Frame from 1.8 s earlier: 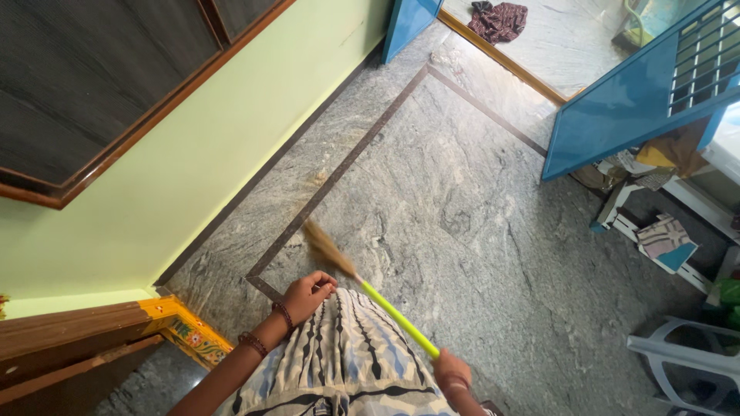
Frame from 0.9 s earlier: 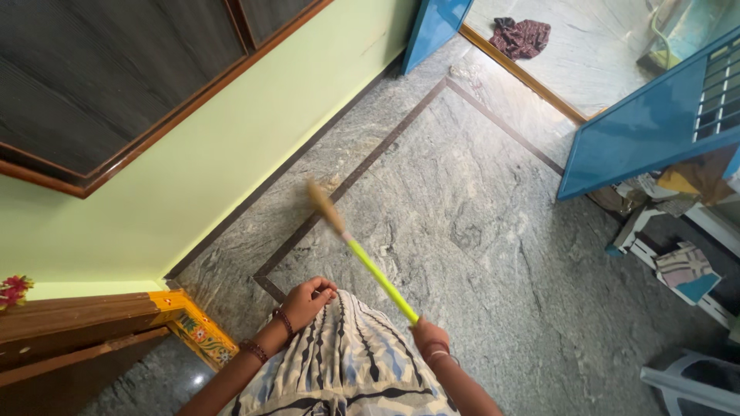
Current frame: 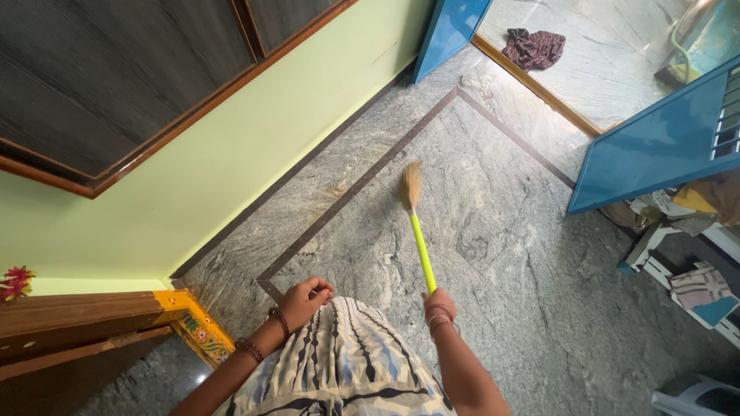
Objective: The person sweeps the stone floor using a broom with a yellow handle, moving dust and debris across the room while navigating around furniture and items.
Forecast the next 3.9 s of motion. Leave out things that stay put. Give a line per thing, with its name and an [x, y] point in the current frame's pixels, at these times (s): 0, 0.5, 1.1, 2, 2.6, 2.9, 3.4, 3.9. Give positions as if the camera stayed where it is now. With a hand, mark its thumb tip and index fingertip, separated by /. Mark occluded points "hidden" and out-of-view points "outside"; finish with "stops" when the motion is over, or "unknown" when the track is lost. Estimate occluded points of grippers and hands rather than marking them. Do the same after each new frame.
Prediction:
grass broom with yellow-green handle: [417, 231] [338, 301] [406, 220] [285, 294] [391, 184] [401, 193] [343, 296] [402, 225]
left hand: [327, 292]/[330, 291] [339, 288]/[341, 287] [320, 293]/[323, 291] [319, 301]/[322, 299] [319, 295]/[321, 293] [322, 292]/[325, 290] [341, 284]/[344, 282] [338, 286]/[340, 287]
right hand: [419, 289]/[433, 293] [387, 313]/[394, 328] [417, 272]/[431, 275] [349, 308]/[353, 302] [410, 226]/[423, 227] [409, 251]/[423, 255] [402, 322]/[407, 318] [436, 279]/[449, 278]

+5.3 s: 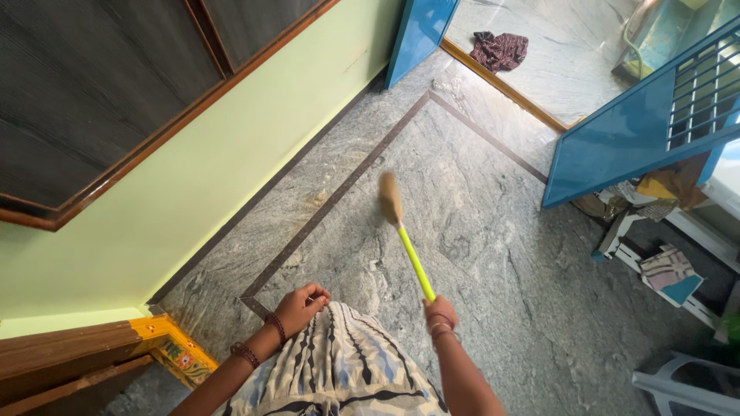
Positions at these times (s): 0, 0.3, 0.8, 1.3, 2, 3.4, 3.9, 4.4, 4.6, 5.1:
grass broom with yellow-green handle: [407, 242] [353, 238] [329, 233] [350, 175] [323, 158] [356, 216] [368, 142] [410, 169] [382, 212] [403, 132]
left hand: [322, 299]/[325, 298] [317, 293]/[320, 292] [289, 253]/[294, 252] [250, 195]/[255, 197] [295, 140]/[300, 143] [374, 105]/[374, 113] [380, 104]/[379, 111] [393, 99]/[391, 106] [393, 92]/[391, 99] [389, 85]/[388, 91]
right hand: [420, 295]/[433, 300] [383, 305]/[398, 308] [371, 289]/[386, 291] [341, 238]/[354, 248] [362, 198]/[364, 201] [287, 205]/[294, 223] [331, 150]/[332, 162] [342, 185]/[344, 200] [324, 202]/[328, 215] [359, 142]/[360, 151]

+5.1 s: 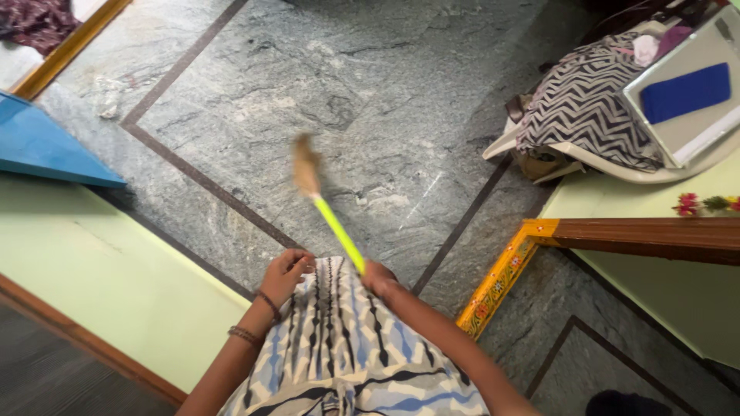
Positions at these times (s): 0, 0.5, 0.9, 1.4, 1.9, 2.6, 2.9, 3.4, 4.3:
grass broom with yellow-green handle: [324, 208] [382, 201] [434, 247] [320, 186] [468, 220] [341, 192] [402, 162] [450, 152] [424, 109]
left hand: [304, 259]/[310, 258] [305, 255]/[311, 253] [303, 254]/[309, 253] [302, 258]/[308, 257] [317, 258]/[323, 256] [338, 262]/[342, 260] [334, 252]/[339, 249] [323, 207]/[329, 207] [342, 129]/[346, 132]
right hand: [357, 269]/[361, 262] [426, 283]/[437, 276] [436, 302]/[444, 296] [376, 239]/[382, 231] [473, 273]/[482, 273] [401, 232]/[408, 227] [448, 227]/[459, 222] [450, 197]/[461, 200] [443, 176]/[451, 177]

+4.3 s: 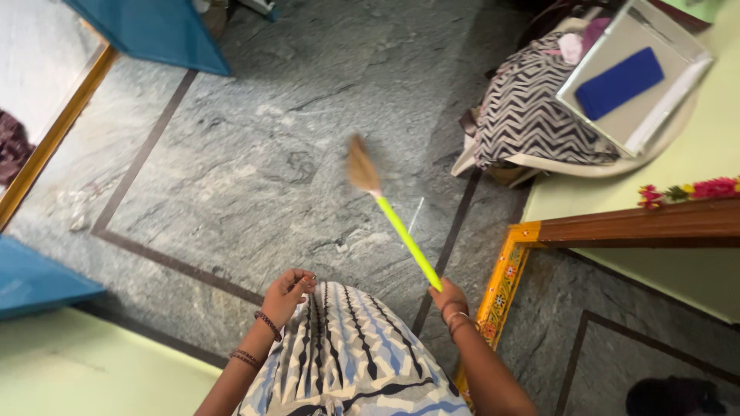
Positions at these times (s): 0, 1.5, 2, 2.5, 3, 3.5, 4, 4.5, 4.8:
grass broom with yellow-green handle: [390, 214] [373, 126] [268, 69] [385, 10] outside outside outside outside outside
left hand: [305, 278]/[311, 276] [235, 115]/[235, 105] outside outside outside outside outside outside outside
right hand: [425, 284]/[434, 279] [369, 170]/[378, 176] [323, 106]/[327, 113] [388, 70]/[398, 79] [348, 41]/[351, 50] [355, 4]/[363, 4] outside outside outside

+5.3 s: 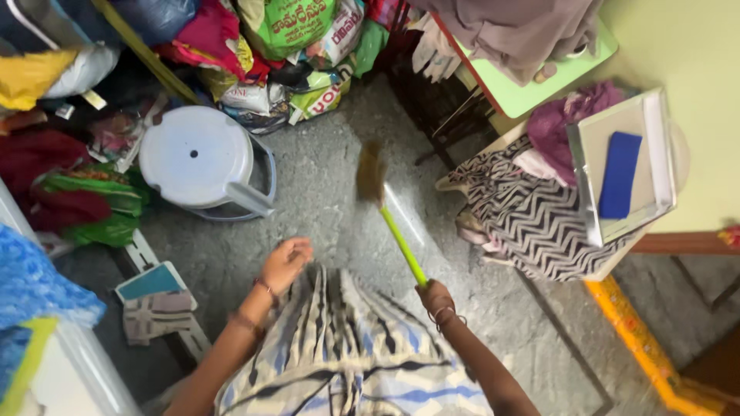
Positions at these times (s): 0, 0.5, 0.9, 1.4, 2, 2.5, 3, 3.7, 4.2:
grass broom with yellow-green handle: [391, 223] [366, 187] [435, 128] [424, 125] [338, 141] [360, 181] [369, 177] [351, 252] [342, 236]
left hand: [305, 255]/[307, 244] [331, 166]/[337, 160] [288, 137]/[294, 132] [281, 136]/[287, 131] [289, 148]/[296, 145] [263, 152]/[270, 150] [254, 157]/[261, 155] [262, 190]/[271, 189] [258, 211]/[267, 209]
right hand: [411, 287]/[422, 288] [391, 242]/[398, 243] [410, 171]/[414, 177] [410, 166]/[410, 178] [339, 207]/[339, 215] [329, 228]/[325, 234] [330, 208]/[327, 217] [289, 283]/[291, 295] [307, 290]/[304, 298]

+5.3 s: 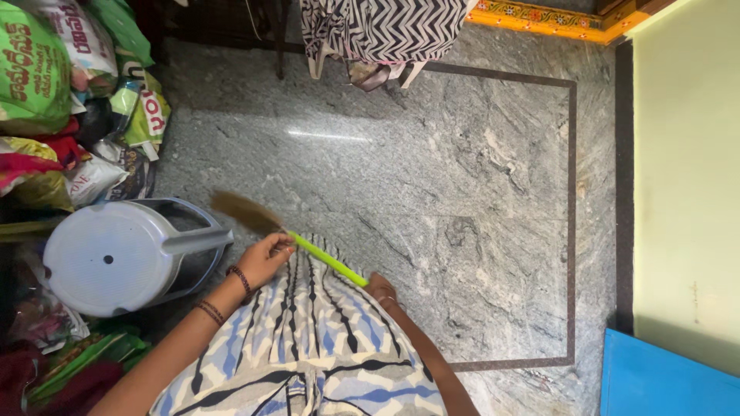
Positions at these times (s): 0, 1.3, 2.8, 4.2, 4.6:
grass broom with yellow-green handle: [301, 242] [294, 194] [278, 61] [369, 150] [378, 196]
left hand: [291, 252]/[292, 241] [265, 204]/[267, 196] [178, 98]/[177, 92] [250, 173]/[252, 168] [285, 219]/[291, 212]
right hand: [361, 289]/[372, 289] [359, 249]/[372, 248] [307, 131]/[313, 142] [372, 215]/[372, 227] [367, 272]/[377, 275]

